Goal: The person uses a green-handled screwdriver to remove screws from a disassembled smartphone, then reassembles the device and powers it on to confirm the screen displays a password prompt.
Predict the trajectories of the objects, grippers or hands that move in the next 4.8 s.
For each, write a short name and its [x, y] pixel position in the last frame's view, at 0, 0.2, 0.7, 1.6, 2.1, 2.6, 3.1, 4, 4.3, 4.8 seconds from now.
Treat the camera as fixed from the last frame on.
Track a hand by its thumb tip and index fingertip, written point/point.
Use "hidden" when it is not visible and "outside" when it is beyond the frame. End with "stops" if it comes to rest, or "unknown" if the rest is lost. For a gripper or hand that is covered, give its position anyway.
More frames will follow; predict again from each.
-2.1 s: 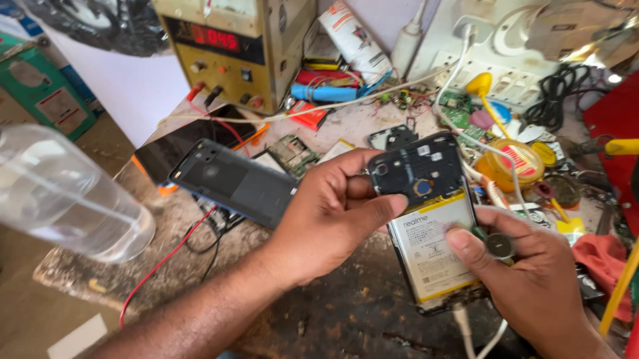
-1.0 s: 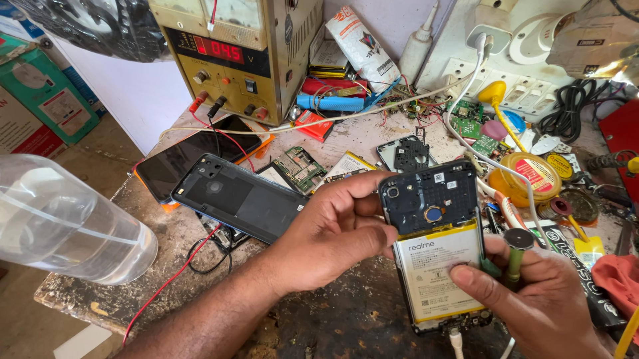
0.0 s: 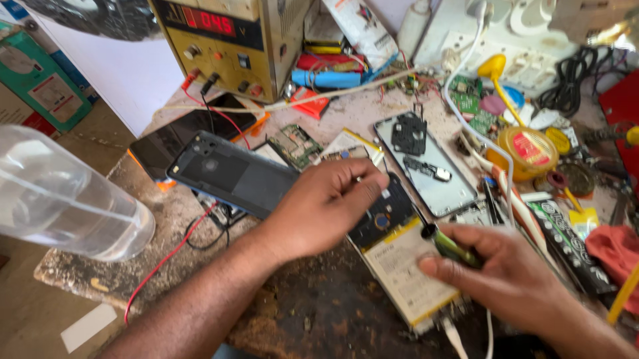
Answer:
opened smartphone with exposed white battery: [401, 254] [369, 255] [344, 269] [349, 283] stops
green-handled screwdriver: [457, 249] [440, 234] [449, 280] [445, 330] [473, 177] [451, 161] [470, 154] [442, 178] [461, 164] [489, 147]
small black speaker cover module: [427, 170] [427, 170] [427, 170] [427, 170] [427, 170] [423, 165] [421, 152] [420, 161] [418, 142] [434, 151]
white charging cable: [453, 337] [441, 318] [417, 311] [422, 312] [436, 330] stops
left hand: [379, 185]/[372, 199] [343, 190]/[349, 204] [324, 288]/[289, 189] [406, 356]/[410, 278] outside/[407, 282] [403, 161]/[402, 142] [403, 152]/[404, 143] [411, 158]/[414, 152] [403, 138]/[405, 131] [417, 141]/[437, 122]
right hand: [426, 269]/[420, 254] [425, 249]/[412, 241] [421, 335]/[437, 298] [452, 343]/[427, 310] [460, 181]/[459, 170] [434, 179]/[450, 159] [450, 161]/[450, 171] [442, 172]/[441, 163] [456, 166]/[461, 159] [455, 165]/[447, 149]

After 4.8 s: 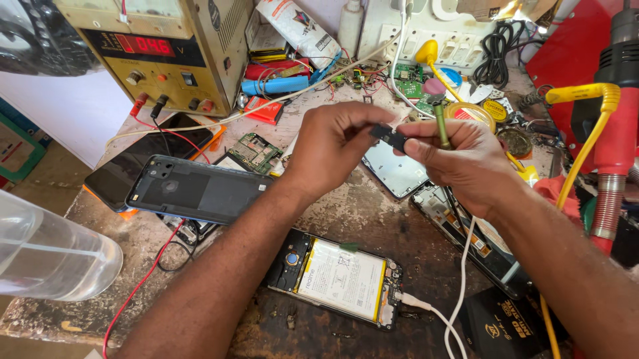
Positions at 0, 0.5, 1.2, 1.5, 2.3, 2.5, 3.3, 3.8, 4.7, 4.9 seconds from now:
green-handled screwdriver: [441, 126] [457, 148] [494, 162] [443, 193] [423, 228] [423, 230] [408, 240] [432, 244] [427, 267] [431, 274]
small black speaker cover module: [391, 138] [395, 127] [426, 172] [413, 229] [395, 266] [395, 267] [393, 278] [394, 273] [392, 289] [393, 294]
left hand: [375, 131]/[390, 110] [384, 133]/[392, 120] [423, 173]/[431, 124] [416, 226]/[416, 161] [378, 316]/[365, 285] [378, 318]/[365, 287] [376, 316]/[386, 295] [382, 328]/[382, 308] [373, 343]/[375, 328] [379, 348]/[379, 332]
right hand: [414, 147]/[405, 134] [417, 154]/[426, 121] [462, 173]/[456, 152] [426, 205]/[413, 194] [401, 255]/[392, 231] [403, 259]/[394, 232] [395, 269]/[396, 241] [422, 258]/[407, 245] [428, 280]/[412, 267] [424, 285]/[409, 274]

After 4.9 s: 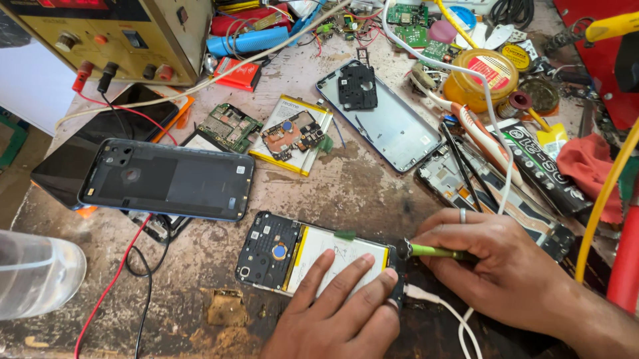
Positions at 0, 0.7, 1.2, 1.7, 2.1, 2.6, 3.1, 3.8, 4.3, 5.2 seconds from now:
green-handled screwdriver: [437, 252] [435, 257] [427, 279] [422, 264] [445, 258] [453, 258] [446, 258] [442, 237] [433, 219] [425, 218]
small black speaker cover module: [396, 274] [403, 282] [402, 285] [398, 287] [407, 287] [417, 291] [410, 283] [406, 284] [402, 278] [398, 277]
left hand: [383, 330]/[382, 314] [387, 344]/[396, 310] [392, 335]/[394, 316] [390, 335]/[391, 306] [388, 338]/[398, 314] [399, 344]/[413, 315] [397, 328]/[402, 307] [388, 344]/[388, 283] [388, 329]/[384, 298] [389, 320]/[383, 289]
right hand: [430, 264]/[413, 253] [434, 270]/[412, 249] [441, 285]/[411, 264] [428, 279]/[398, 249] [435, 281]/[426, 265] [439, 277]/[435, 260] [432, 280]/[423, 268] [432, 257]/[418, 238] [426, 243]/[412, 215] [407, 240]/[397, 230]

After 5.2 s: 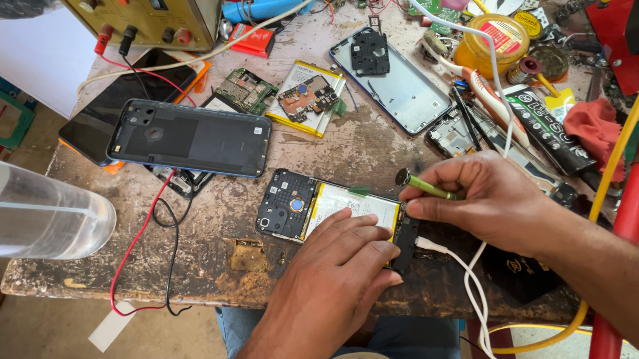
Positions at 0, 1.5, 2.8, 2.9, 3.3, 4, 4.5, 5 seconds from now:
green-handled screwdriver: [431, 188] [442, 228] [434, 261] [436, 244] [430, 214] [457, 56] [460, 60] [449, 62]
small black speaker cover module: [404, 242] [411, 231] [407, 231] [407, 227] [403, 228] [393, 205] stops
left hand: [396, 280]/[390, 251] [397, 293]/[395, 281] [398, 300]/[392, 294] [399, 295]/[393, 289] [389, 288]/[390, 273] [361, 166]/[371, 168] [385, 124]/[410, 112] [370, 113]/[390, 100]
right hand: [414, 209]/[404, 201] [444, 237]/[425, 220] [439, 260]/[430, 262] [447, 250]/[432, 244] [432, 227]/[414, 212] [443, 73]/[486, 26] [443, 75]/[491, 32] [437, 79]/[481, 32]

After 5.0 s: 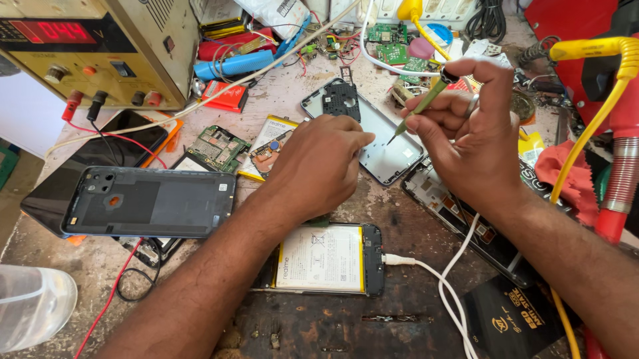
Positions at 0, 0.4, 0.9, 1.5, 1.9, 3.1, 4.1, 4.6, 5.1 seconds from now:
green-handled screwdriver: [423, 104] [419, 108] [448, 104] [476, 116] [471, 123] [417, 190] [433, 188] [424, 197] [425, 190]
left hand: [350, 154]/[370, 140] [353, 158]/[363, 147] [395, 179]/[386, 152] [393, 169]/[386, 162] [398, 170]/[390, 164] [386, 265]/[364, 221] [381, 270]/[368, 219] [383, 270]/[369, 219] [384, 261]/[365, 204]
right hand: [413, 119]/[450, 76] [411, 122]/[447, 82] [444, 116]/[503, 61] [456, 131]/[517, 80] [454, 138]/[492, 89] [419, 211]/[445, 151] [435, 205]/[473, 143] [411, 220]/[454, 155] [401, 210]/[446, 146]

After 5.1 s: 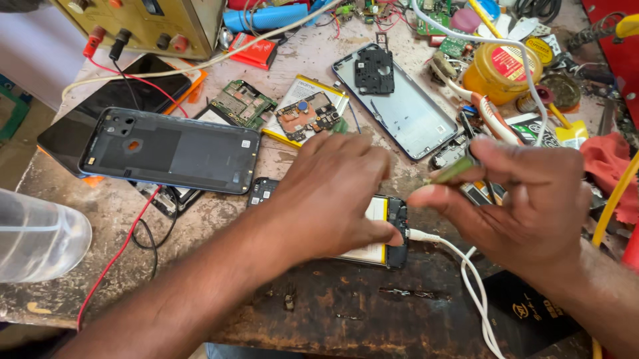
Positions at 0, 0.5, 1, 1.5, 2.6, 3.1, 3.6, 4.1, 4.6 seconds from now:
green-handled screwdriver: [451, 172] [440, 169] [445, 172] [442, 185] [448, 74] [486, 93] [456, 153] stops
left hand: [396, 241]/[382, 183] [407, 300]/[389, 238] [405, 282]/[393, 242] [408, 282]/[394, 242] [404, 274]/[384, 246] [404, 274]/[389, 235] stops
right hand: [421, 191]/[482, 125] [423, 199]/[457, 120] [439, 200]/[480, 141] [437, 210]/[482, 158] [437, 94]/[482, 40] [466, 120]/[529, 48] [450, 174]/[486, 102] [446, 178]/[484, 106] [449, 179]/[497, 105]

